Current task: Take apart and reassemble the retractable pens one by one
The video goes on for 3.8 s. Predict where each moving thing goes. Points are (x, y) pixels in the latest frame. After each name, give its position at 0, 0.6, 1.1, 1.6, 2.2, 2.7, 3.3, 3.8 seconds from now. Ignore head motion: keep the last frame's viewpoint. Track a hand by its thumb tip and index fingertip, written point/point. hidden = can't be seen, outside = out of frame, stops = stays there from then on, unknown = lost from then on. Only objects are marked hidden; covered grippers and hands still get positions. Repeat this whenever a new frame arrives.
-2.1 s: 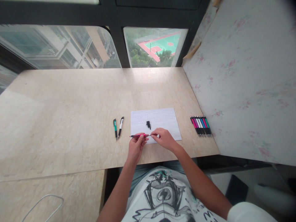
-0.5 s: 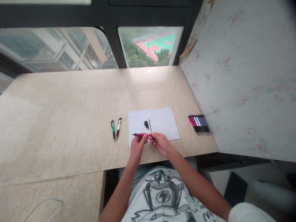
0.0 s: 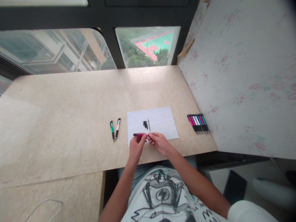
pink pen barrel: (141, 135) (132, 136) (131, 136) (132, 136) (132, 135) (139, 132) (144, 132) (156, 125)
small metal spring: hidden (147, 137) (147, 137) (147, 136) (154, 126) hidden hidden hidden
left hand: (147, 135)/(146, 135) (136, 134)/(136, 134) (135, 135)/(136, 134) (135, 135)/(136, 134) (136, 135)/(137, 134) (144, 133)/(145, 132) (148, 134)/(148, 137) (146, 136)/(146, 139)
right hand: (149, 135)/(148, 137) (151, 136)/(149, 135) (148, 137)/(148, 137) (147, 137)/(146, 136) (154, 126)/(154, 128) (149, 131)/(147, 134) (150, 138)/(148, 137) (160, 131)/(159, 131)

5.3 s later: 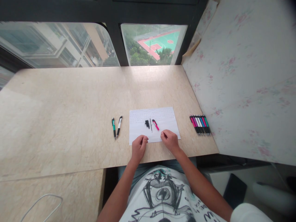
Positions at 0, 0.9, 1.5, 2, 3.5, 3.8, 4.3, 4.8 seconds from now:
pink pen barrel: (156, 125) (148, 130) (141, 132) (140, 134) (142, 132) (142, 132) (137, 132) (138, 132)
left hand: (147, 137)/(148, 141) (148, 133)/(150, 134) (143, 134)/(145, 135) (142, 135)/(144, 134) (143, 134)/(144, 135) (142, 134)/(144, 134) (138, 133)/(139, 134) (140, 133)/(140, 134)
right hand: (163, 133)/(162, 138) (152, 135)/(151, 134) (154, 126)/(152, 122) (154, 124)/(153, 125) (148, 135)/(146, 135) (152, 133)/(149, 133) (152, 130)/(153, 129) (157, 127)/(158, 127)

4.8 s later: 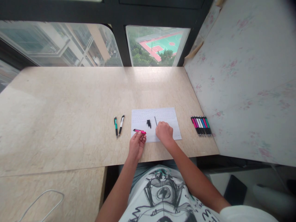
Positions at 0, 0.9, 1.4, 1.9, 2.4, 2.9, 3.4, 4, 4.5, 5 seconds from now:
thin ink refill: (156, 122) (154, 130) (155, 130) (154, 133) (153, 134) (148, 132) stops
right hand: (158, 127)/(159, 127) (159, 135)/(156, 132) (162, 134)/(159, 133) (158, 134)/(155, 132) (155, 133)/(154, 132) (154, 126)/(151, 121) (153, 127)/(150, 123) (156, 127)/(156, 128) (157, 131)/(157, 132) (153, 133)/(153, 132)

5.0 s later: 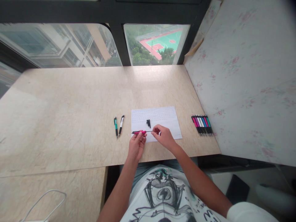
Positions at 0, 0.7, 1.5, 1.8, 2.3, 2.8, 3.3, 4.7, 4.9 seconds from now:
black pen lower tube: (150, 124) (149, 124) (159, 129) (157, 130) (152, 132) stops
right hand: (152, 133)/(153, 132) (149, 127)/(151, 126) (164, 129)/(162, 129) (162, 130)/(160, 130) (156, 133)/(153, 133) (155, 132)/(154, 134) (155, 133)/(153, 134) (154, 133)/(153, 134) (155, 132)/(158, 139)

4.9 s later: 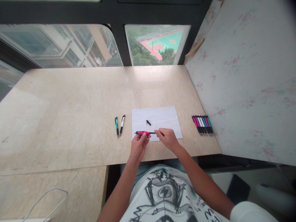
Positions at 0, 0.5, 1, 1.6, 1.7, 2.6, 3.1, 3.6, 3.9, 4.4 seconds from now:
pink pen barrel: (143, 133) (143, 133) (143, 132) (143, 133) (143, 133) (134, 132) (136, 131) (143, 133) (141, 132) (137, 132)
black pen lower tube: (153, 133) (153, 133) (153, 133) (155, 134) (154, 133) (144, 130) (147, 129) (152, 131) hidden hidden
black rubber grip sleeve: (149, 123) (149, 123) (149, 123) (149, 123) (149, 123) (149, 123) (157, 128) (154, 131) (152, 131) (147, 130)
left hand: (146, 134)/(146, 133) (146, 133)/(146, 132) (147, 134)/(147, 132) (148, 134)/(147, 132) (147, 134)/(147, 133) (137, 132)/(137, 132) (140, 131)/(140, 131) (146, 133)/(146, 132) (145, 133)/(144, 133) (140, 132)/(140, 132)
right hand: (155, 131)/(158, 139) (155, 132)/(158, 138) (155, 132)/(157, 137) (157, 130)/(159, 140) (156, 130)/(157, 138) (149, 126)/(150, 123) (160, 128)/(159, 127) (156, 132)/(155, 131) (155, 134)/(153, 131) (147, 124)/(145, 122)

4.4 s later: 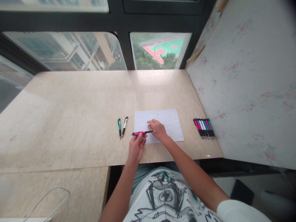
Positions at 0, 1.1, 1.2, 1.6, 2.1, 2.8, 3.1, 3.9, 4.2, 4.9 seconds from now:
pink pen barrel: (139, 133) (146, 135) (146, 135) (145, 135) (146, 135) (147, 135) (147, 135) (146, 135) (153, 135) (172, 125)
black rubber grip sleeve: (149, 132) (156, 134) (156, 134) (156, 134) (157, 135) (159, 136) (158, 135) (156, 135) (160, 140) (166, 132)
silver pen tip cone: (148, 125) (161, 133) (161, 133) (161, 133) (162, 135) stops
left hand: (142, 134)/(142, 133) (149, 135)/(148, 133) (150, 135)/(149, 133) (150, 135)/(148, 134) (150, 136)/(150, 134) (151, 137)/(151, 134) (151, 136)/(151, 134) (150, 135)/(150, 135) (156, 137)/(155, 139) (150, 137)/(150, 136)
right hand: (149, 126)/(147, 125) (162, 134)/(160, 133) (162, 134)/(160, 133) (162, 134)/(161, 134) (163, 132)/(161, 136) (163, 132)/(163, 141) (162, 134)/(162, 138) (159, 137)/(157, 136) (156, 139)/(154, 139) (169, 130)/(176, 120)

